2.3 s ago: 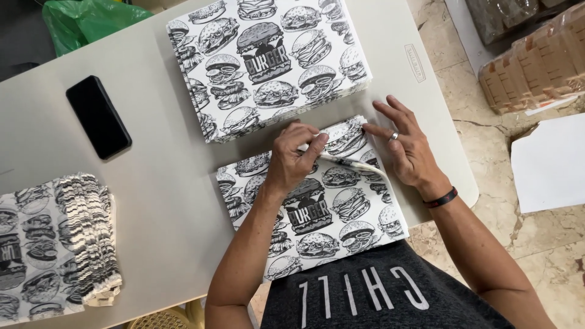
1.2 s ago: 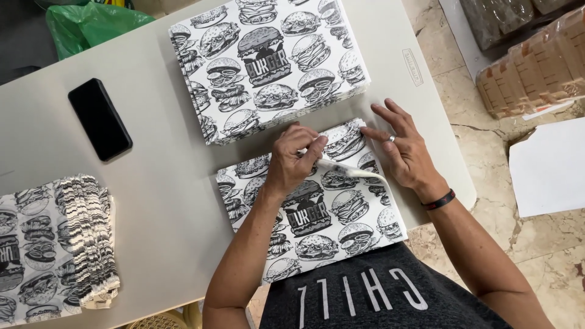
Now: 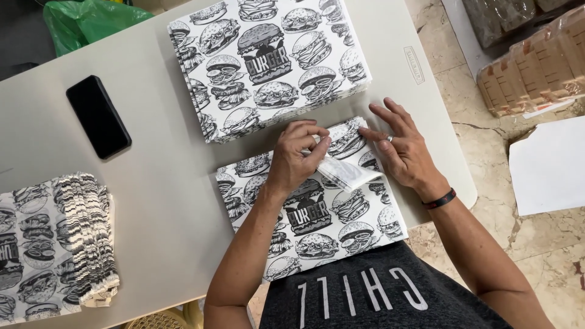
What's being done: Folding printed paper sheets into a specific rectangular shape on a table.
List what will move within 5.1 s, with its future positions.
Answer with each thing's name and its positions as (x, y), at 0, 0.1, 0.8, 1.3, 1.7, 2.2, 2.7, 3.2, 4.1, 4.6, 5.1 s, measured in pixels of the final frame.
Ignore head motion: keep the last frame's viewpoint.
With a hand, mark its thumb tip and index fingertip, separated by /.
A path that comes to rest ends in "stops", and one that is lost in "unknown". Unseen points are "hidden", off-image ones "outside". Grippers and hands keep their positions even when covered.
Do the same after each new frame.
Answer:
left hand: (330, 139)/(318, 158) (329, 138)/(317, 158) (330, 140)/(315, 159) (329, 145)/(330, 135) (331, 150)/(324, 135) (317, 154)/(320, 158) (327, 151)/(322, 167) (332, 150)/(328, 142) (337, 153)/(341, 147) (335, 169)/(341, 170) (335, 149)/(336, 128)
right hand: (381, 141)/(359, 130) (377, 142)/(357, 130) (363, 141)/(364, 129) (363, 140)/(362, 139) (359, 143)/(364, 145) (379, 129)/(366, 123) (374, 144)/(356, 135) (371, 148)/(364, 119) (358, 153)/(362, 155) (363, 146)/(362, 146) (359, 157)/(357, 159)

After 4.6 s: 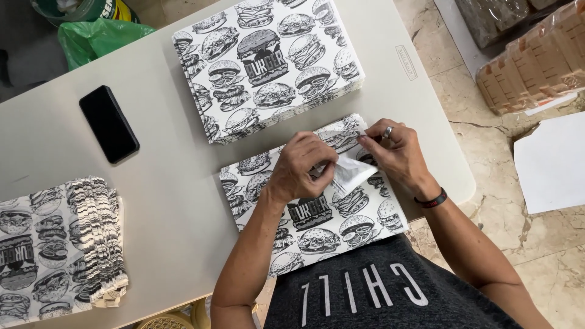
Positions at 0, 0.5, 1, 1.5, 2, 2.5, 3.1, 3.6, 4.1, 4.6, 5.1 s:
left hand: (333, 163)/(338, 164) (331, 142)/(332, 123) (320, 139)/(319, 160) (334, 153)/(320, 153) (332, 150)/(328, 147) (331, 156)/(328, 150) (331, 151)/(327, 148) (326, 144)/(320, 155) (333, 148)/(316, 153) (327, 147)/(320, 159) (334, 144)/(319, 153)
right hand: (359, 140)/(358, 140) (356, 149)/(353, 152) (370, 136)/(358, 124) (369, 138)/(352, 125) (384, 135)/(356, 120) (388, 130)/(360, 118) (386, 130)/(360, 118) (374, 131)/(355, 121) (363, 140)/(346, 127) (380, 129)/(354, 120) (367, 135)/(349, 125)

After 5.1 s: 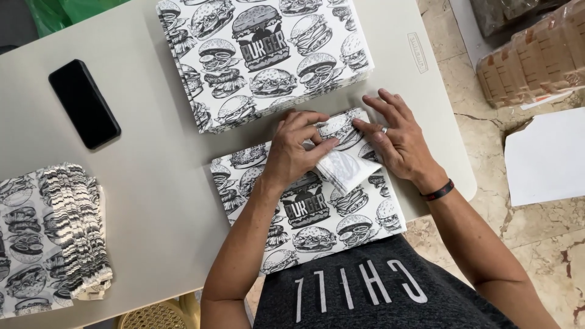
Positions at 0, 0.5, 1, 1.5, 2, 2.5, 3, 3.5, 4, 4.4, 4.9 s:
left hand: (337, 141)/(320, 149) (326, 136)/(317, 155) (334, 142)/(318, 149) (337, 143)/(321, 146) (337, 139)/(322, 153) (339, 145)/(323, 131) (337, 136)/(316, 150) (327, 131)/(318, 143) (334, 133)/(314, 150) (326, 131)/(317, 149) (332, 131)/(316, 148)
right hand: (373, 133)/(354, 120) (389, 127)/(362, 114) (375, 129)/(356, 118) (378, 138)/(352, 122) (378, 128)/(356, 118) (385, 132)/(359, 116) (373, 130)/(355, 117) (388, 126)/(362, 116) (375, 131)/(354, 118) (385, 127)/(360, 116) (372, 133)/(351, 120)

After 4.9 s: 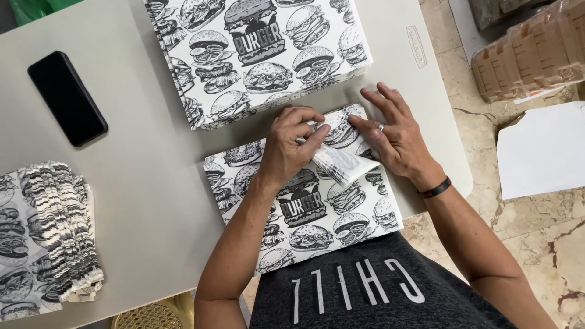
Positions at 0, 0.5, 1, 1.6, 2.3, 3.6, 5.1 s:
left hand: (329, 129)/(312, 146) (325, 130)/(313, 150) (329, 129)/(309, 146) (330, 130)/(310, 147) (329, 128)/(309, 145) (332, 141)/(326, 128) (324, 141)/(319, 156)
right hand: (370, 131)/(349, 118) (385, 124)/(359, 112) (378, 124)/(356, 113) (375, 133)/(351, 114) (370, 130)/(349, 117) (356, 134)/(361, 139) (375, 132)/(360, 116)

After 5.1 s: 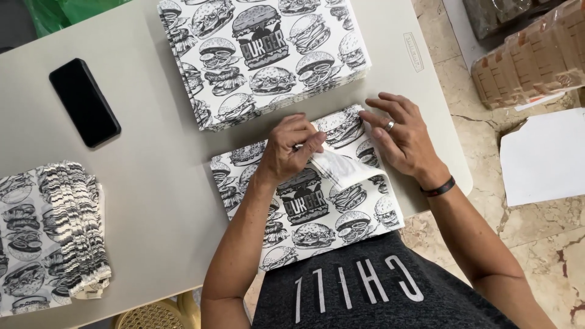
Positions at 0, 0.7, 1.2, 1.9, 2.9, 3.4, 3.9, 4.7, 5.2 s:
left hand: (326, 139)/(321, 154) (332, 137)/(316, 145) (333, 135)/(316, 147) (334, 134)/(317, 144) (334, 131)/(315, 145) (331, 131)/(315, 142) (335, 135)/(318, 142) (335, 135)/(326, 136) (334, 135)/(319, 146)
right hand: (375, 129)/(360, 116) (379, 131)/(353, 115) (379, 124)/(358, 113) (371, 135)/(349, 120) (383, 121)/(359, 113) (370, 131)/(350, 120) (388, 121)/(363, 112) (387, 119)/(362, 111) (374, 125)/(355, 116)

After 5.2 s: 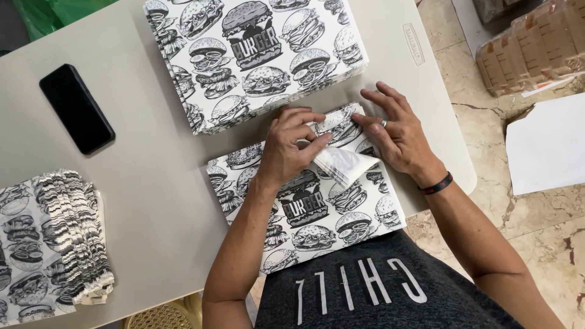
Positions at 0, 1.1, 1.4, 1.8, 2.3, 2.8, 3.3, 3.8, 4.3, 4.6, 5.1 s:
left hand: (331, 137)/(315, 148) (330, 136)/(315, 144) (320, 131)/(321, 127) (324, 143)/(333, 136) (324, 140)/(334, 135) (317, 137)/(327, 133) (317, 136)/(332, 127) (324, 142)/(327, 142) (329, 136)/(318, 149) (331, 136)/(317, 146) (331, 136)/(319, 144)
right hand: (371, 125)/(352, 116) (368, 131)/(347, 120) (398, 151)/(369, 112) (365, 151)/(359, 142) (366, 149)/(359, 141) (362, 143)/(355, 135) (363, 143)/(355, 134) (377, 116)/(367, 106) (367, 123)/(355, 113) (366, 124)/(353, 116) (383, 120)/(358, 107)

